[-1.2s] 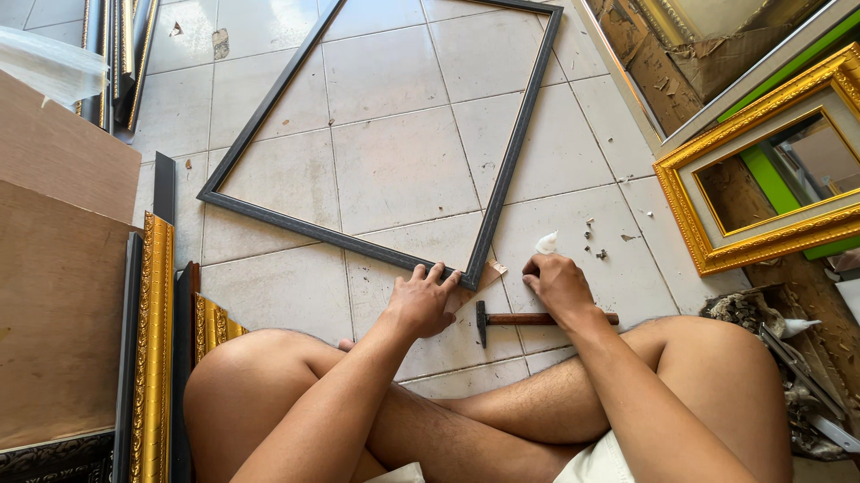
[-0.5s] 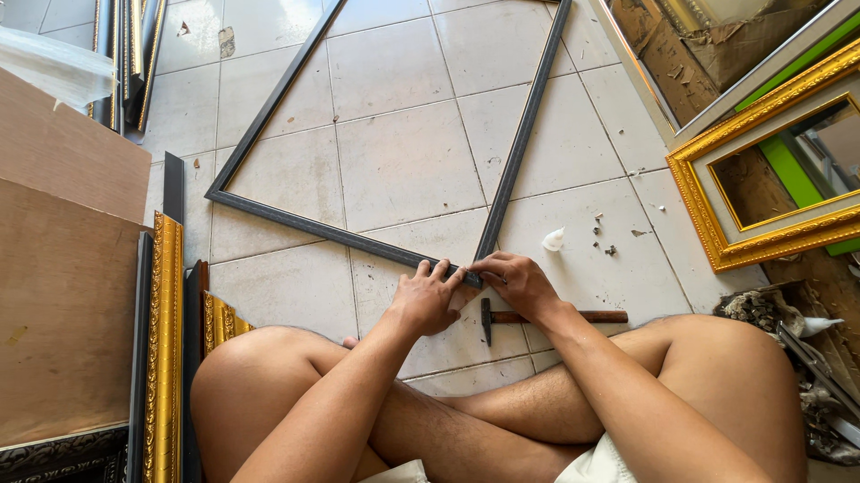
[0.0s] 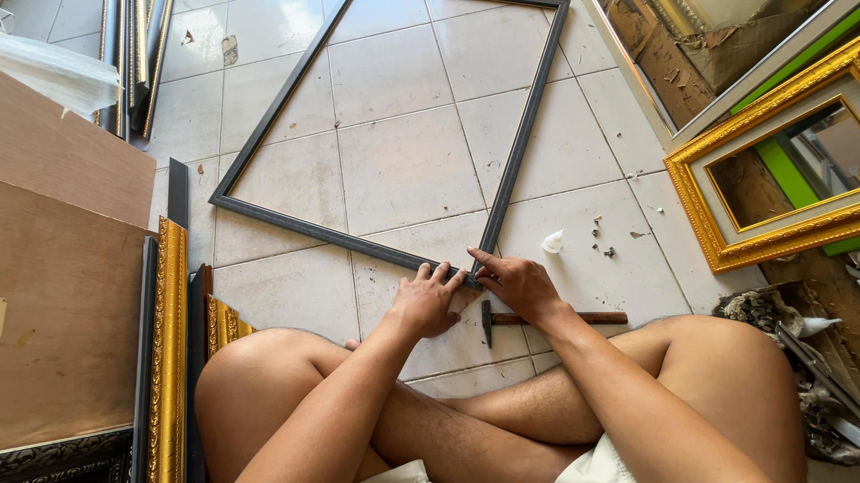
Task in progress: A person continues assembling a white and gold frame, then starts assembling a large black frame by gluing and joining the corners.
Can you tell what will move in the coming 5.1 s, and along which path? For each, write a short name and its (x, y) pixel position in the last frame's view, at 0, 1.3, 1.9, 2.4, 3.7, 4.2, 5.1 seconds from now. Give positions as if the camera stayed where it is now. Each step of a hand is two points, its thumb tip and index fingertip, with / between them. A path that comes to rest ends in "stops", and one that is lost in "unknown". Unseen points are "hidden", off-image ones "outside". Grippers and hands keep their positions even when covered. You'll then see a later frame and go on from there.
hammer with wooden handle: (540, 319) (546, 281) (538, 286) (542, 293) (538, 298) (538, 300) (561, 289)
left hand: (457, 318)/(462, 274) (459, 323)/(465, 282) (469, 328)/(482, 290) (473, 332)/(484, 290) (470, 333)/(483, 290) (470, 333)/(482, 291) (473, 318)/(484, 289)
right hand: (483, 277)/(469, 246) (511, 265)/(504, 247) (497, 275)/(486, 255) (496, 281)/(486, 262) (496, 284)/(486, 265) (492, 288)/(483, 267) (515, 288)/(515, 278)

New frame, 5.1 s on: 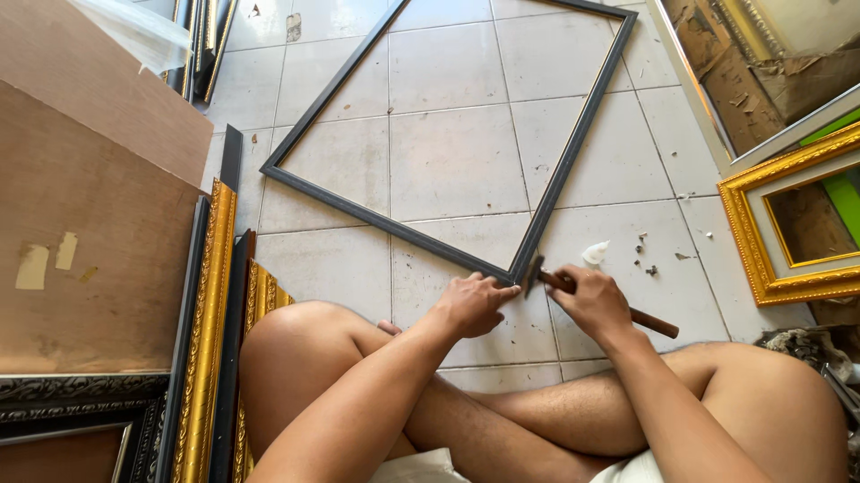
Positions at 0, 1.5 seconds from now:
large black picture frame: (457, 121) (489, 87)
hammer with wooden handle: (594, 299) (575, 307)
left hand: (502, 316)/(516, 289) (355, 184)/(324, 158)
right hand: (549, 292)/(549, 282) (632, 143)/(614, 143)

